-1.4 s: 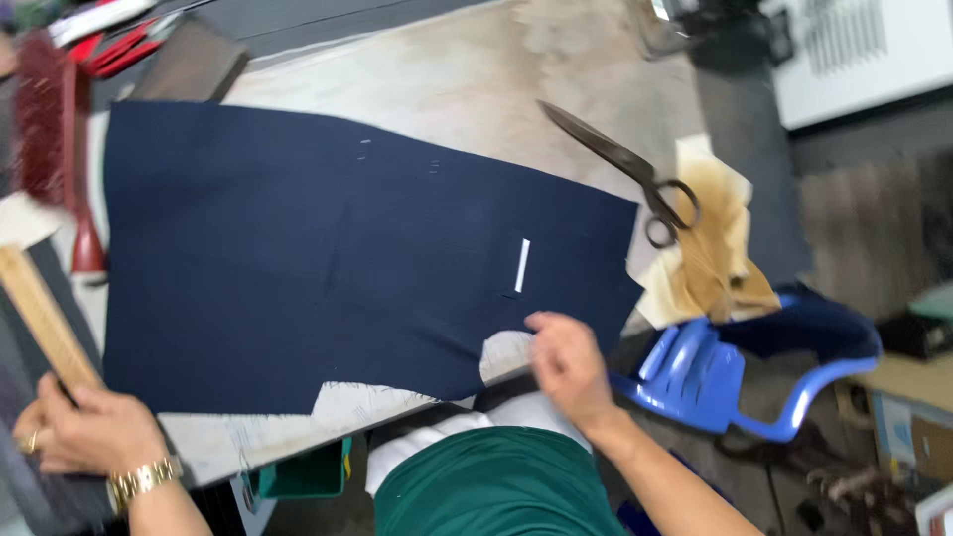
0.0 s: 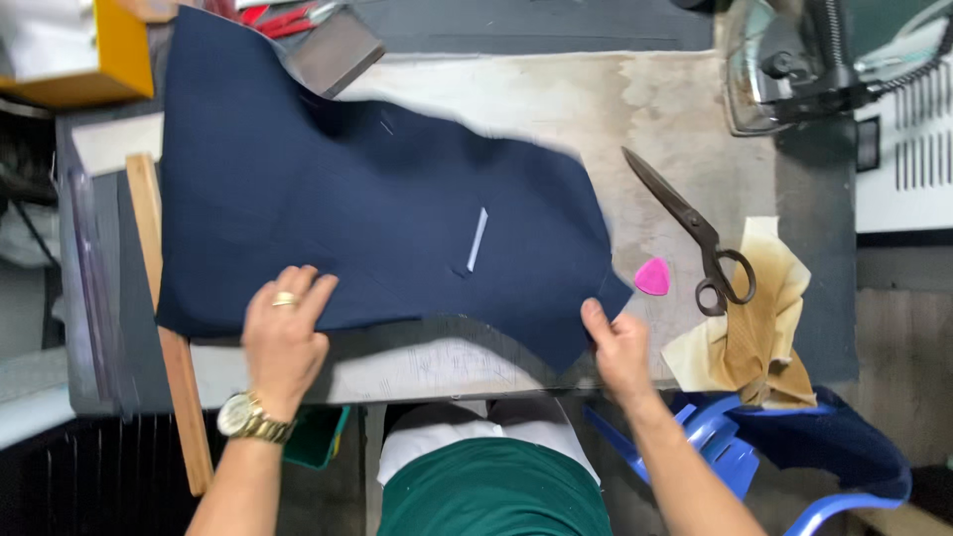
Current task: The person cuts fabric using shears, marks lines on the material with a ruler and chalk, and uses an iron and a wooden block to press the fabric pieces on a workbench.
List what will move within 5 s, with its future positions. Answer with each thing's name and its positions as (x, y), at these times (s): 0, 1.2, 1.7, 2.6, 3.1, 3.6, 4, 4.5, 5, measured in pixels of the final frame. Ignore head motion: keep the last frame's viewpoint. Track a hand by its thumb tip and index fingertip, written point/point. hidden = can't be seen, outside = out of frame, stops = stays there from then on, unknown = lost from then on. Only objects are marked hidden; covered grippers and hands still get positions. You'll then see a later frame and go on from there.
navy fabric jacket panel: (380, 223) (291, 179) (366, 226) stops
left hand: (306, 327)/(332, 279) (231, 245)/(242, 211) (362, 327)/(378, 305) (454, 240)/(472, 234) (471, 230)/(470, 228) (434, 225)/(439, 232) (480, 234)/(473, 233) (472, 235)/(474, 235) (449, 235)/(459, 243)
right hand: (598, 310)/(587, 320) (419, 49)/(440, 14) (555, 288)/(564, 275) (477, 249)/(485, 234) (480, 248)/(489, 235) stops

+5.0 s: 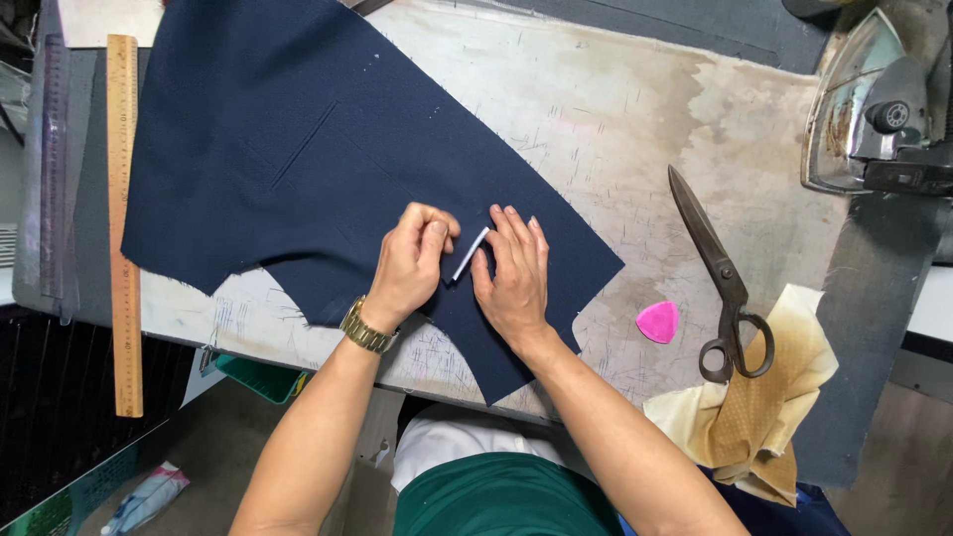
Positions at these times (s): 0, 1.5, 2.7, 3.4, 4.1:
navy fabric jacket panel: (354, 179) (354, 179) (354, 179) (354, 179) (367, 202)
left hand: (438, 221)/(448, 233) (465, 217)/(460, 218) (416, 308)/(406, 309) (333, 256)/(343, 244) (394, 214)/(404, 191)
right hand: (478, 249)/(485, 235) (491, 244)/(500, 214) (491, 247)/(501, 225) (420, 312)/(415, 306) (555, 346)/(604, 332)

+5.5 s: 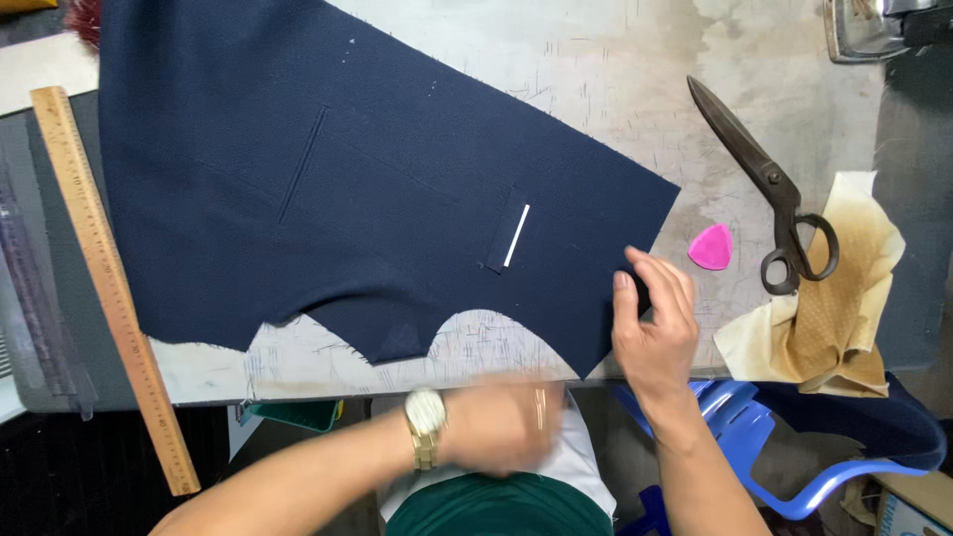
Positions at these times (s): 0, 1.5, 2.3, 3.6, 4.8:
left hand: (547, 424)/(541, 406) (495, 225)/(489, 198) (454, 247)/(438, 216) (508, 315)/(498, 285) (584, 263)/(572, 220)
right hand: (619, 271)/(627, 257) (552, 253)/(555, 234) (495, 305)/(492, 279) (510, 262)/(502, 233) (591, 288)/(596, 269)

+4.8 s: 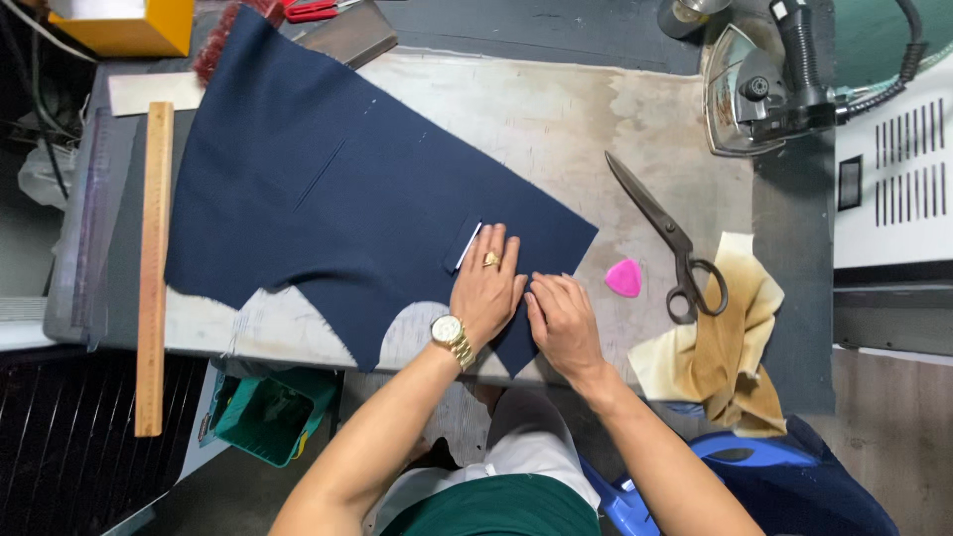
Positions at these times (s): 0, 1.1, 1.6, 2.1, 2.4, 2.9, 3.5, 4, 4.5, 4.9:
scorched tan pressing cloth: (722, 342) (720, 336) (857, 341) (707, 253) (622, 346) (553, 299) (527, 313) (542, 283) (545, 294) (545, 294)
steam iron: (767, 89) (767, 89) (767, 89) (767, 89) (767, 89) (767, 89) (767, 89) (767, 89) (794, 120) (524, 297)
left hand: (523, 279)/(514, 241) (534, 307)/(550, 296) (662, 215)/(678, 191) (700, 232)/(673, 226) (534, 353)/(507, 348) (454, 325)/(448, 340) (425, 340)/(410, 350) (508, 302)/(505, 281) (437, 319)/(448, 315) (407, 343)/(426, 333)
right hand: (526, 297)/(531, 283) (785, 281)/(789, 285) outside (734, 265)/(732, 244) (763, 329)/(766, 309) (536, 189)/(531, 171) (497, 184)/(491, 159) (756, 120)/(796, 82) (793, 74)/(815, 67) (535, 244)/(556, 265)

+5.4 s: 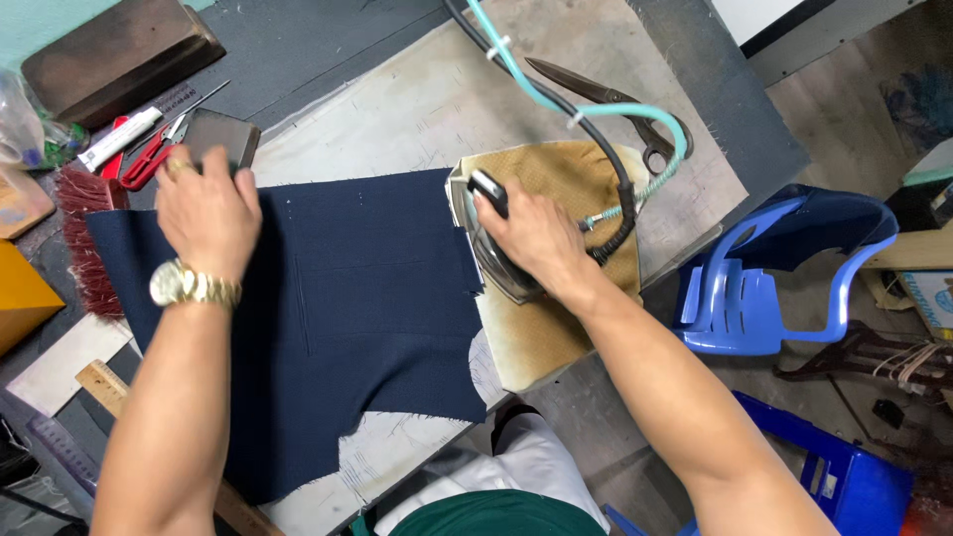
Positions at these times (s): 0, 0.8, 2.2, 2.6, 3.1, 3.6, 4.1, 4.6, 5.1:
scorched tan pressing cloth: (554, 253) (554, 253) (554, 253) (554, 253) (554, 253) (554, 253) (586, 256) (586, 135) (504, 31)
steam iron: (514, 241) (513, 301) (518, 225) (649, 65) (683, 35) (682, 23) stops
dark wooden pressing block: (216, 149) (281, 69) (412, 325) (552, 244) (520, 217) (529, 234) (574, 275) (491, 233) (325, 28)
left hand: (247, 176)/(225, 164) (304, 95)/(257, 38) (427, 367)/(401, 337) (555, 281)/(526, 268) (517, 247)/(490, 239) (524, 276)/(489, 277) (561, 312)/(521, 309) (476, 306)/(441, 294) (331, 142)/(345, 93)
right hand: (478, 201)/(509, 207) (500, 251)/(523, 262) (482, 180)/(512, 187) outside/(641, 21) outside (676, 64)/(682, 24) (585, 190)/(607, 187) outside (444, 283)/(434, 251)

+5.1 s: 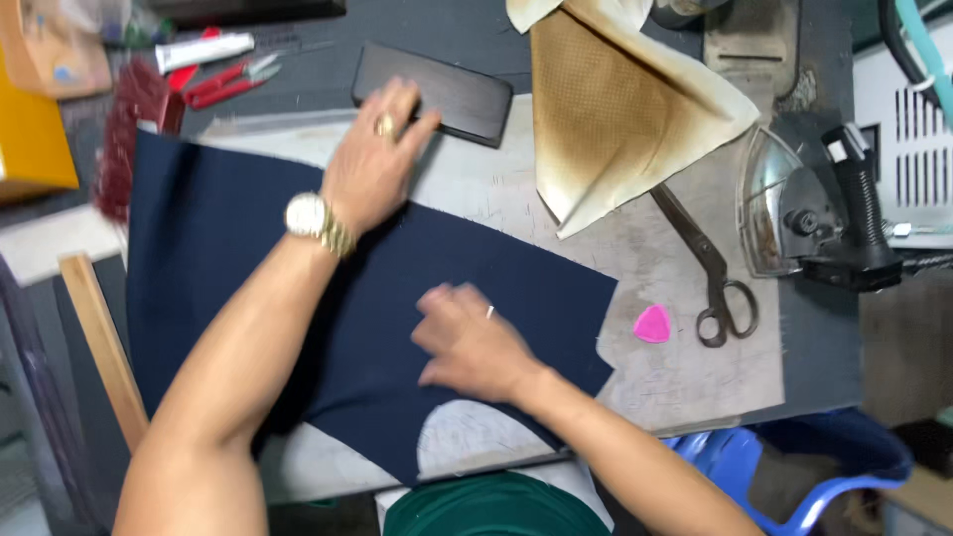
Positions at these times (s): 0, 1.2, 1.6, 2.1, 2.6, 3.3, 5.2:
navy fabric jacket panel: (365, 298) (365, 298) (365, 298) (369, 325) (338, 254) (351, 301) (343, 307)
dark wooden pressing block: (435, 94) hidden outside stops
left hand: (398, 160)/(436, 122) (453, 361)/(467, 342) (412, 323)/(422, 306) (270, 234)/(257, 196) (16, 337)/(7, 225) (458, 364)/(447, 367) (434, 354)/(431, 349)
right hand: (439, 353)/(445, 316) (498, 348)/(500, 331) (570, 329)/(589, 317) (604, 337)/(639, 376) (636, 421)/(624, 410) (504, 356)/(503, 343) unknown

